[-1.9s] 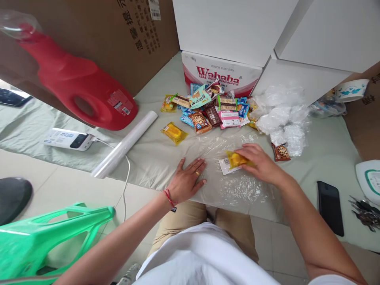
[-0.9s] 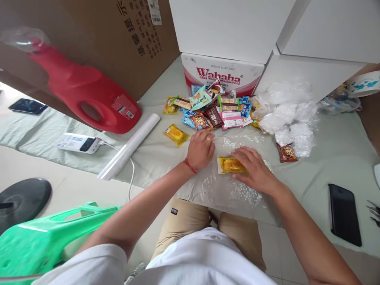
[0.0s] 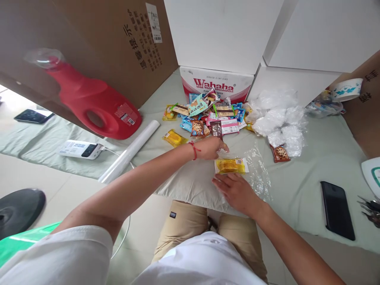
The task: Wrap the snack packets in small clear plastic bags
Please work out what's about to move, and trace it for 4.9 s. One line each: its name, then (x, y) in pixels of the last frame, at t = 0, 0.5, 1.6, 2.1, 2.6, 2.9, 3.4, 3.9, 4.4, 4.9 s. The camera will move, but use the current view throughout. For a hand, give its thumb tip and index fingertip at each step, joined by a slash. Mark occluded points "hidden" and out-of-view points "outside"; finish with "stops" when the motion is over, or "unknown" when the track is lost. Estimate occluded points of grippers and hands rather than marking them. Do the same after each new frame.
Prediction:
yellow snack packet: (230, 165) (233, 166) (222, 168) (225, 164) (227, 169) (225, 168) (219, 167) (221, 166) (222, 166) (234, 168)
white snack packet: (243, 165) (245, 165) (216, 169) (229, 167) (242, 166) hidden hidden hidden hidden hidden
clear plastic wrap: (240, 170) (242, 183) (225, 185) (235, 184) (233, 177) (228, 174) (219, 170) (217, 167) (221, 168) (239, 168)
left hand: (215, 155)/(227, 152) (216, 173)/(228, 170) (196, 165)/(198, 168) (222, 179)/(233, 176) (216, 179)/(222, 179) (216, 178)/(221, 178) (217, 184)/(216, 182) (207, 157)/(198, 152) (216, 156)/(214, 157) (225, 167)/(226, 167)
right hand: (222, 189)/(211, 182) (207, 209)/(196, 203) (229, 172)/(218, 170) (228, 177)/(218, 174) (240, 200)/(233, 193) (239, 171)/(233, 166) (228, 161)/(225, 159) (227, 160)/(226, 163) (227, 160)/(228, 164) (237, 152)/(236, 152)

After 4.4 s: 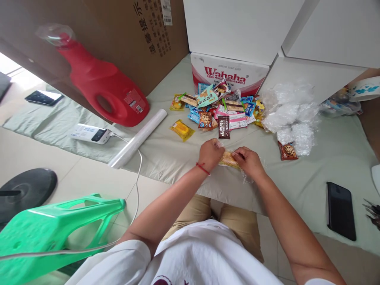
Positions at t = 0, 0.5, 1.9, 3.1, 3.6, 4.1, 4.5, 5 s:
yellow snack packet: (229, 159) (241, 162) (235, 157) hidden hidden (328, 109) stops
white snack packet: hidden hidden (242, 158) hidden hidden (339, 108) stops
clear plastic wrap: (230, 161) (247, 163) (242, 159) hidden hidden (335, 108) stops
clear plastic wrap: hidden hidden (284, 135) (284, 135) (284, 135) (284, 135) (283, 136) (244, 145)
left hand: (222, 149)/(221, 150) (231, 161)/(231, 160) (246, 186)/(248, 181) (206, 162)/(207, 159) (207, 162)/(209, 157) (208, 162)/(208, 158) (212, 155)/(213, 156) (244, 143)/(240, 141)
right hand: (233, 154)/(233, 158) (244, 146)/(242, 147) (248, 166)/(245, 162) unknown

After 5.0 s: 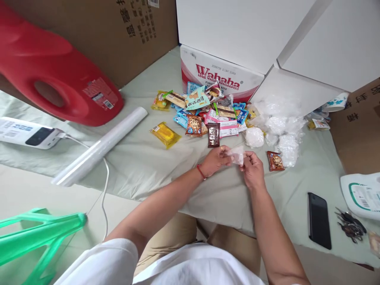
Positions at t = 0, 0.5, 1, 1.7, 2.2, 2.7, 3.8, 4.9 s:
clear plastic wrap: (236, 156) (244, 144) (241, 158) (234, 167) (245, 163) (239, 181) (234, 191) (222, 198)
left hand: (238, 157)/(232, 151) (228, 149)/(221, 148) (228, 153)/(219, 149) (241, 165)/(235, 159) (225, 142)/(220, 147) (229, 146)/(223, 149) (215, 158)/(212, 164) (212, 164)/(211, 153)
right hand: (243, 154)/(243, 155) (266, 156)/(267, 157) (274, 153)/(265, 156) (241, 160)/(242, 157) (270, 187)/(272, 185) (260, 195)/(282, 178) (265, 205)/(267, 208) (270, 158)/(269, 153)

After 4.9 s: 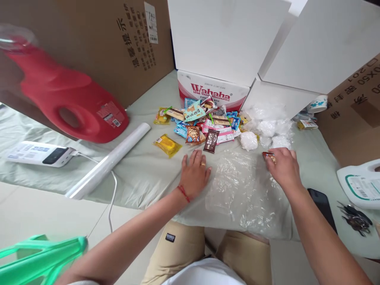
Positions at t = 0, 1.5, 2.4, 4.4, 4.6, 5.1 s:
clear plastic wrap: (243, 190) (243, 190) (243, 190) (221, 198) (234, 192) (234, 194)
pink and white snack packet: (225, 137) (220, 179) (223, 180) hidden (225, 188) (225, 191)
pink and white snack packet: (218, 129) (218, 129) (220, 155) hidden (228, 186) (226, 189)
left hand: (212, 168)/(210, 158) (205, 177)/(207, 164) (204, 177)/(208, 164) (182, 182)/(191, 185) (209, 192)/(219, 193) (212, 199)/(222, 199)
right hand: (265, 158)/(264, 154) (218, 192)/(219, 168) (225, 163)/(225, 147) unknown

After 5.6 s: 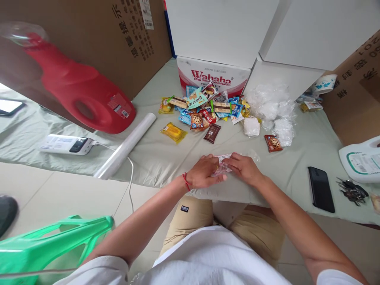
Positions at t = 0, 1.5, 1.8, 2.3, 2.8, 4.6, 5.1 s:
clear plastic wrap: (229, 164) (235, 161) (233, 160) (231, 161) (233, 157) hidden (315, 113)
pink and white snack packet: hidden (228, 163) (231, 164) (231, 166) (233, 156) hidden (315, 113)
pink and white snack packet: (224, 162) (227, 158) (230, 158) (229, 159) (233, 158) hidden (315, 115)
left hand: (226, 178)/(220, 177) (221, 163)/(223, 159) (222, 157)/(222, 158) (226, 161)/(218, 157) (238, 171)/(239, 172) (247, 149)/(250, 146) (246, 145)/(251, 147)
right hand: (227, 164)/(221, 163) (235, 145)/(233, 144) (244, 158)/(241, 154) (243, 158)/(244, 156) (243, 166)/(238, 164) unknown

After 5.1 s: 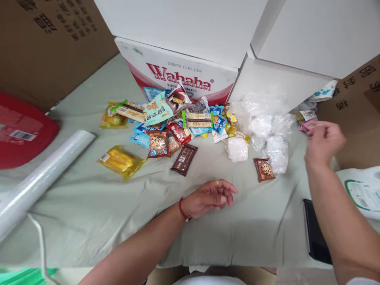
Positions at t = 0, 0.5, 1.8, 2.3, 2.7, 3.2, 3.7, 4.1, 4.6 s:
clear plastic wrap: (258, 142) (266, 138) (246, 180) (247, 182) (245, 182) (238, 189) (224, 190) (217, 203) (208, 204)
left hand: (228, 201)/(236, 194) (224, 194)/(226, 186) (223, 198)/(214, 192) (222, 199)/(212, 191) (221, 186)/(211, 183) (214, 168)/(205, 173) (190, 187)/(184, 194) (186, 203)/(183, 212) (179, 226)/(186, 228)
right hand: (318, 127)/(308, 124) (260, 151)/(262, 150) (250, 208)/(254, 204) (264, 201)/(272, 186) (264, 209)/(265, 204) (257, 238)/(257, 233) (261, 233)/(260, 230) (244, 259)/(254, 225) (231, 226)/(227, 217)

